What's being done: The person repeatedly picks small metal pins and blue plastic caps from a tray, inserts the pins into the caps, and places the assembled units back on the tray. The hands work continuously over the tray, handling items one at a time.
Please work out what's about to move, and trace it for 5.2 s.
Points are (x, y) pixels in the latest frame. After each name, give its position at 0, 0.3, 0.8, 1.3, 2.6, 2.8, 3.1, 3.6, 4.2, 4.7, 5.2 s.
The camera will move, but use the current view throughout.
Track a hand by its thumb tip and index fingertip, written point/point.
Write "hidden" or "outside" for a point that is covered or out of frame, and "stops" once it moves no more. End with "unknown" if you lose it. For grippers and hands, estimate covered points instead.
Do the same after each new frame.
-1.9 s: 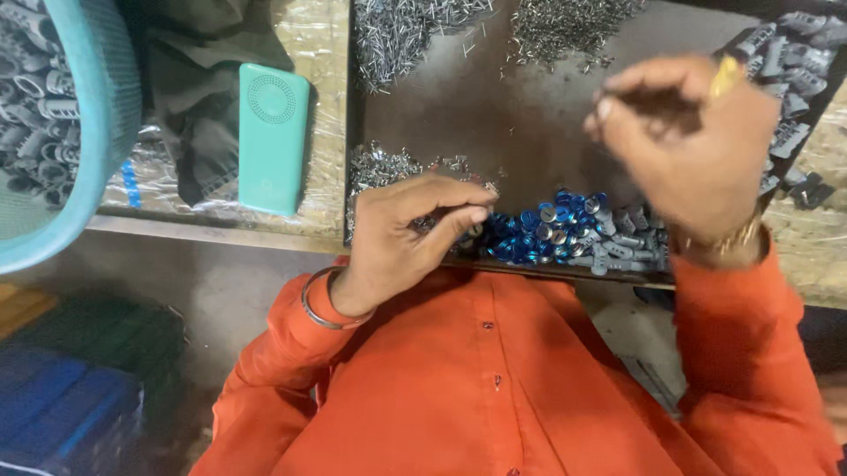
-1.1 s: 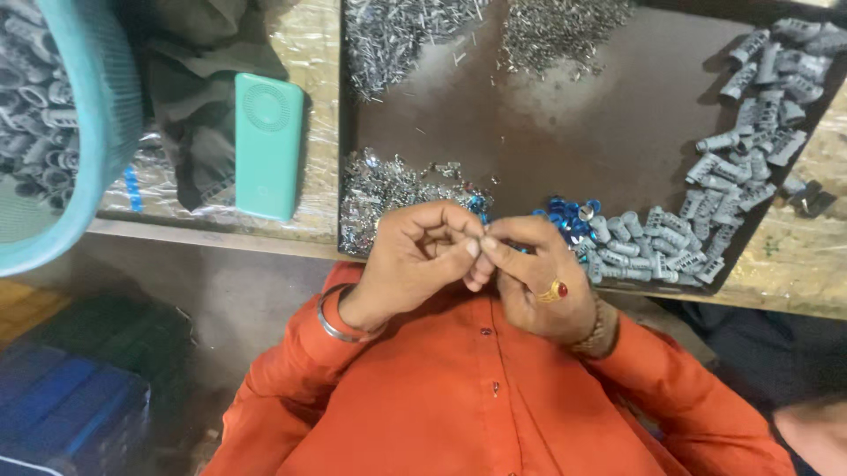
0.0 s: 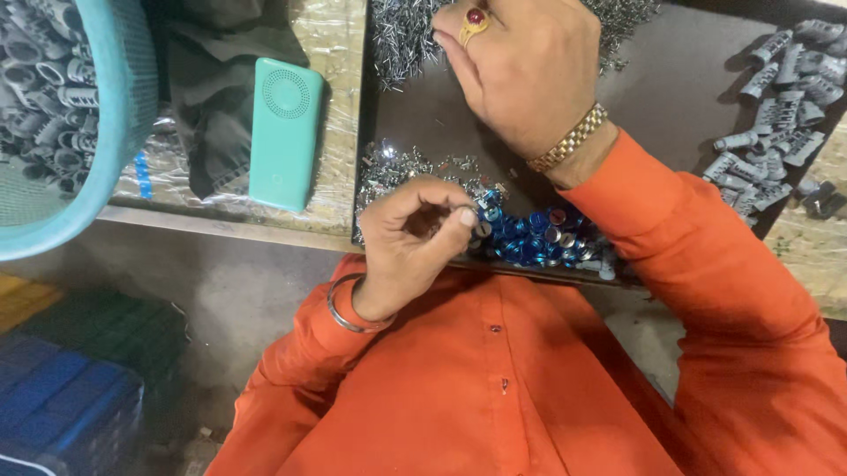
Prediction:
grey lock cylinder: hidden hidden hidden hidden hidden hidden (674, 169) (674, 169) (674, 169) (674, 169) (565, 229)
small metal plate: (474, 213) (477, 212) (491, 219) (505, 235) (530, 258) (523, 257) (490, 213) (507, 228) (515, 233) (512, 258) (541, 252)
left hand: (467, 212)/(465, 209) (469, 215)/(466, 208) (485, 221)/(484, 218) (500, 235)/(487, 235) (523, 259)/(519, 255) (517, 259)/(512, 255) (484, 222)/(480, 219) (500, 227)/(499, 224) (508, 236)/(496, 234) (508, 263)/(499, 261) (536, 254)/(527, 253)
right hand: (462, 48)/(467, 45) (476, 164)/(466, 149) (507, 227)/(516, 220) (527, 235)/(533, 230) (565, 122)/(583, 97) (461, 50)/(466, 31) (489, 142)/(492, 130) (527, 236)/(536, 228) (535, 240)/(543, 232) (521, 273)/(533, 255) (569, 250)/(572, 226)

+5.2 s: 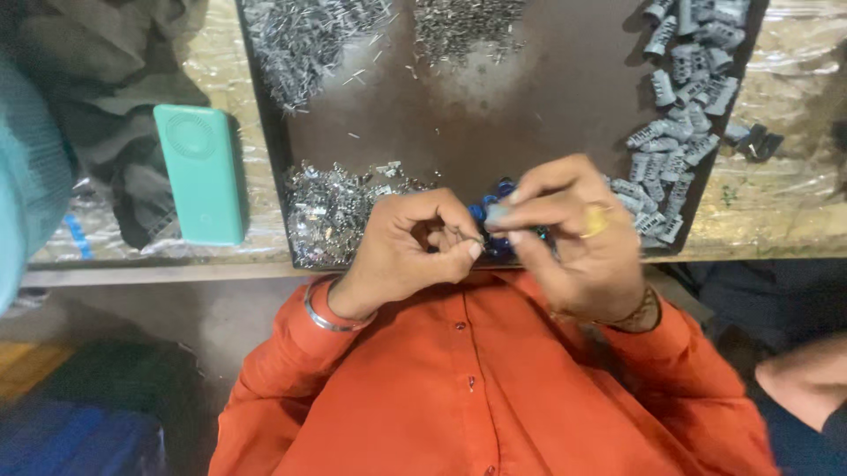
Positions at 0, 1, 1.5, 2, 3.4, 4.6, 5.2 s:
grey lock cylinder: (499, 214) (490, 275) (515, 278) (508, 223) (502, 225) hidden hidden
round blue cap: hidden hidden hidden (560, 209) (520, 225) hidden hidden
left hand: (475, 244)/(466, 245) (482, 283)/(472, 276) (510, 293)/(515, 269) (504, 239)/(510, 212) (513, 233)/(513, 208) (435, 219)/(439, 212) (402, 215)/(400, 184)
right hand: (506, 234)/(502, 211) (492, 288)/(501, 277) (550, 247)/(560, 235) (574, 212)/(571, 193) (568, 194)/(581, 169) (467, 60)/(489, 17) (432, 191)/(423, 187)

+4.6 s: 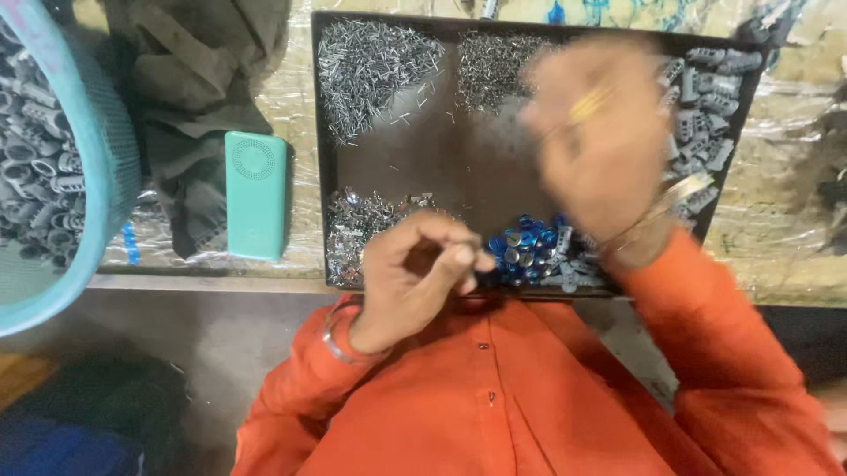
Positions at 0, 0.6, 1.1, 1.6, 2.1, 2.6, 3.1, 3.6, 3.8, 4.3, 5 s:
small metal plate: hidden (442, 236) (436, 250) (472, 247) (451, 256) (430, 234) (466, 236) (477, 258) (490, 273) (509, 267) (502, 263)
left hand: (464, 251)/(466, 245) (431, 246)/(434, 218) (435, 250)/(422, 236) (464, 247)/(471, 251) (452, 253)/(458, 251) (426, 236)/(425, 232) (459, 237)/(459, 234) (470, 263)/(470, 259) (487, 278)/(485, 273) (500, 274)/(500, 271) (497, 270)/(489, 267)
right hand: (507, 118)/(527, 85) (460, 226)/(451, 221) (535, 97)/(532, 97) (494, 252)/(496, 248) (469, 215)/(442, 200) (418, 148)/(416, 148) (480, 238)/(490, 233) (488, 253)/(497, 222) (640, 138)/(659, 97) (636, 124)/(648, 97) (522, 273)/(521, 254)

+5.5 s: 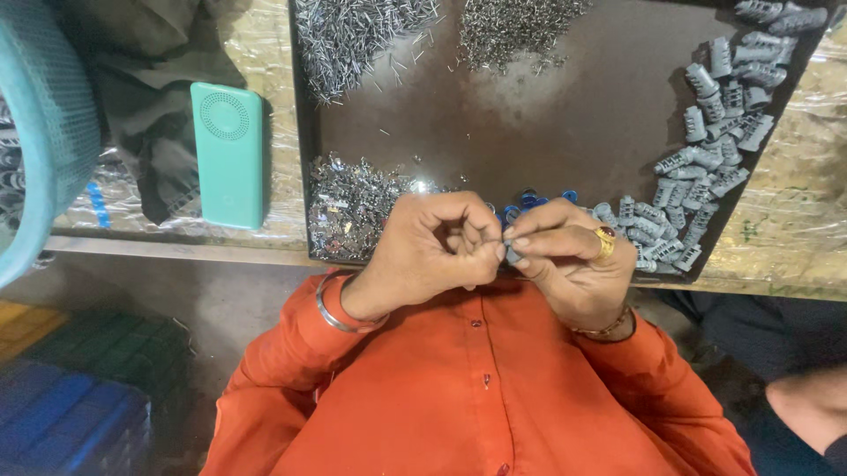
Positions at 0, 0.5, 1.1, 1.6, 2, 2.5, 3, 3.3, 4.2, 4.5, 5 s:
grey lock cylinder: (512, 253) (474, 216) (506, 234) hidden hidden hidden hidden hidden hidden hidden hidden
round blue cap: hidden hidden (520, 236) (541, 288) (502, 249) (504, 221) hidden hidden hidden hidden hidden
small metal plate: hidden hidden hidden hidden hidden hidden hidden hidden (433, 214) (441, 232) (460, 226)
left hand: (501, 247)/(492, 245) (471, 223)/(473, 202) (496, 238)/(505, 219) (531, 294)/(543, 274) (500, 257)/(500, 228) (487, 245)/(490, 216) (528, 290)/(523, 256) (532, 333)/(561, 321) (432, 220)/(419, 208) (438, 225)/(443, 223) (449, 221)/(458, 222)
right hand: (514, 253)/(519, 245) (501, 216)/(498, 206) (545, 240)/(550, 223) unknown

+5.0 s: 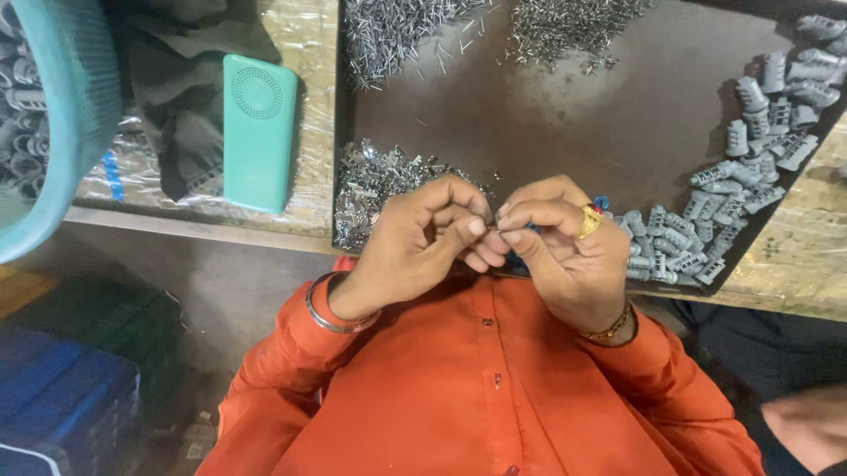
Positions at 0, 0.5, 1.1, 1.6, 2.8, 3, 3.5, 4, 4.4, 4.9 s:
small metal plate: (487, 225) (494, 244) (448, 218) (484, 219) (494, 228) (495, 233) (519, 250) (523, 251) hidden hidden
left hand: (478, 220)/(485, 221) (480, 246)/(489, 243) (436, 217)/(437, 211) (474, 215)/(479, 211) (486, 227)/(482, 225) (494, 237)/(480, 237) (510, 255)/(504, 251) (519, 259)/(505, 250) (517, 267)/(505, 261) (521, 247)/(509, 239)
right hand: (512, 233)/(513, 228) (492, 242)/(489, 233) (455, 101)/(443, 93) (500, 224)/(515, 214) (514, 229)/(527, 221) (507, 236)/(519, 224) (718, 105)/(727, 91) (547, 251)/(541, 236) (543, 264)/(547, 258) (537, 258)/(547, 247)

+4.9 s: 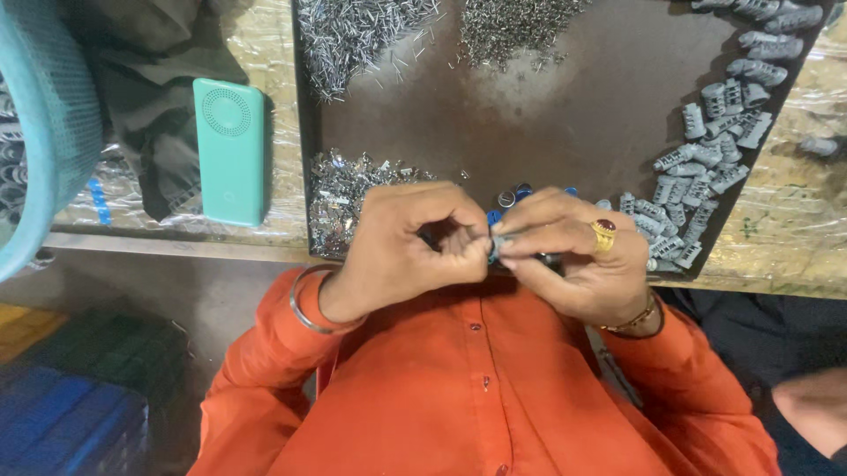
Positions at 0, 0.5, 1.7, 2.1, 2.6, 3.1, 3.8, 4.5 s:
grey lock cylinder: (500, 243) (446, 205) hidden hidden hidden hidden hidden hidden
round blue cap: hidden hidden (527, 252) (509, 228) (520, 210) hidden hidden hidden
black-headed key: hidden hidden (795, 155) (560, 227) hidden hidden hidden hidden
left hand: (490, 243)/(478, 235) (454, 218)/(456, 186) (524, 257)/(531, 232) (515, 233)/(515, 204) (506, 239)/(515, 216) (421, 227)/(389, 186) (395, 219)/(378, 216) (430, 231)/(429, 219)
right hand: (509, 253)/(515, 241) (518, 214)/(511, 194) (800, 177)/(831, 179) (611, 229)/(625, 212) (533, 231)/(543, 220) (829, 59)/(845, 10) (485, 84)/(488, 66) (467, 28)/(455, 19)

